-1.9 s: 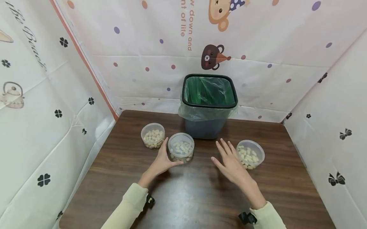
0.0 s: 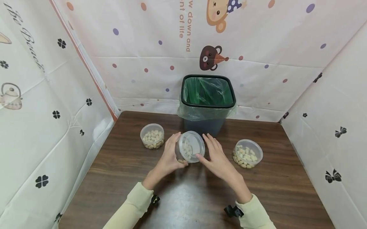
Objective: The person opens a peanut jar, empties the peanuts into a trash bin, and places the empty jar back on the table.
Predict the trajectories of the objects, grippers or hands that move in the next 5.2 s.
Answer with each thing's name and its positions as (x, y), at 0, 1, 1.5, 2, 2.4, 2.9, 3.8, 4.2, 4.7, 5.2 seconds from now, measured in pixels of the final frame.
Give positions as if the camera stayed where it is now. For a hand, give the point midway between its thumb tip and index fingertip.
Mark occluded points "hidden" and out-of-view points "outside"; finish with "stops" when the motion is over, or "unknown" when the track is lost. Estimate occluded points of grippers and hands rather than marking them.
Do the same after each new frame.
round translucent plastic lid: (192, 146) (192, 147) (192, 152) (192, 151) (194, 150) (195, 150) (204, 150) (204, 152) (203, 156) (202, 158)
left hand: (185, 150) (186, 150) (187, 153) (184, 152) (185, 151) (185, 151) (180, 150) (176, 150) stops
right hand: (201, 146) (189, 146) (187, 156) (188, 151) (193, 144) (190, 151) (200, 151) (206, 153) (207, 154) (206, 159)

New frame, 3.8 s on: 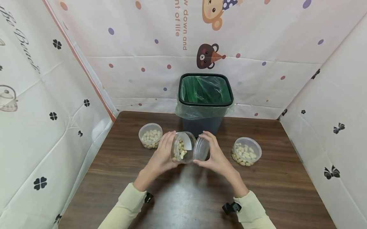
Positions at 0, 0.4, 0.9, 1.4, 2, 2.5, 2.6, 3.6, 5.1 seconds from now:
clear plastic peanut jar with white label: (183, 148) (180, 147) (180, 147) (180, 147) (181, 146) (181, 145) (181, 145) (179, 142) (176, 123)
round translucent plastic lid: (201, 149) (202, 151) (201, 154) stops
left hand: (178, 149) (174, 149) (174, 149) (173, 150) (175, 149) (174, 148) (174, 147) (173, 145) (169, 124)
right hand: (198, 149) (204, 152) (206, 153) (205, 158) (206, 156) (228, 120) (233, 111) (234, 97) (232, 101)

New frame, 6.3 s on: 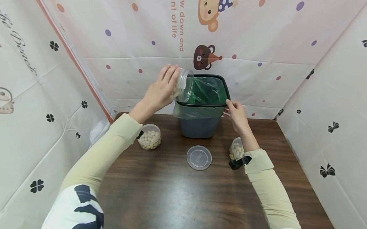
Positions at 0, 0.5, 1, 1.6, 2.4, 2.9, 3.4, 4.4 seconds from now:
clear plastic peanut jar with white label: (182, 85) (185, 85) (187, 85) (188, 85) (188, 84) (188, 84) (189, 85) (191, 87)
left hand: (176, 78) (181, 77) (183, 78) (185, 79) (184, 77) (185, 78) (186, 79) (189, 83)

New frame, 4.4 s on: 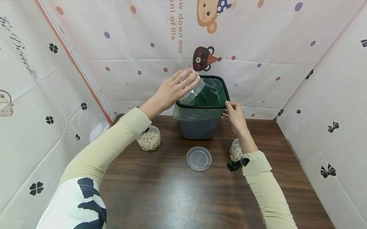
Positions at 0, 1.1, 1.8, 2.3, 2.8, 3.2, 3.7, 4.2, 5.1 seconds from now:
clear plastic peanut jar with white label: (190, 88) (194, 87) (186, 83) (178, 88) (162, 109) (168, 137) (172, 151) (179, 154) (183, 153)
left hand: (188, 84) (197, 89) (181, 79) (170, 90) (160, 113) (165, 140) (169, 156) (176, 158) (179, 158)
right hand: (230, 102) (229, 102) (230, 102) (229, 102) (224, 120) (215, 137) (207, 147) (204, 145) (202, 142)

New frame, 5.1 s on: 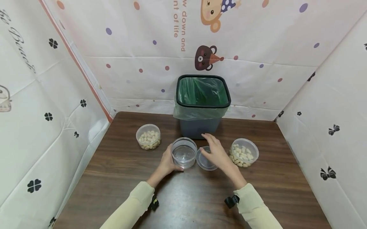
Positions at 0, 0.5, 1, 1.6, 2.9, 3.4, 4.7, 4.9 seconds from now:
clear plastic peanut jar: (149, 139) (149, 139) (149, 139) (149, 138) (149, 136) (156, 129) (176, 136) (176, 137)
round translucent plastic lid: (148, 134) (148, 134) (148, 134) (148, 133) (149, 132) (157, 126) (181, 136) (182, 138)
left hand: (179, 158) (168, 149) (142, 143) (142, 140) (147, 136) (154, 131) (179, 138) (181, 140)
right hand: (202, 142) (196, 140) (181, 137) (162, 139) (164, 136) (167, 133) (177, 136) (178, 139)

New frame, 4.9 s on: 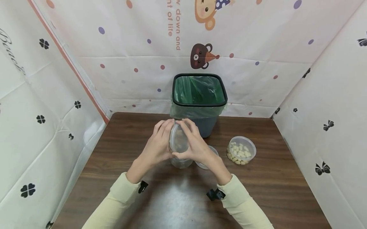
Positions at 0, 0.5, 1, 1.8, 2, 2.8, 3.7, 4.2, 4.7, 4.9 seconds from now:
clear plastic peanut jar: (172, 137) (177, 136) (179, 133) (175, 135) (166, 133) (132, 133) (138, 134) (140, 134) (138, 130) (140, 130)
round translucent plastic lid: (179, 137) (183, 136) (186, 134) (188, 137) (187, 138) (151, 146) (153, 154) (154, 154) stops
left hand: (178, 139) (179, 138) (182, 134) (175, 137) (163, 136) (129, 135) (135, 136) (137, 136) (135, 132) (138, 133)
right hand: (175, 139) (181, 133) (183, 130) (183, 139) (183, 138) (150, 147) (151, 155) (152, 155) (162, 129) (181, 119)

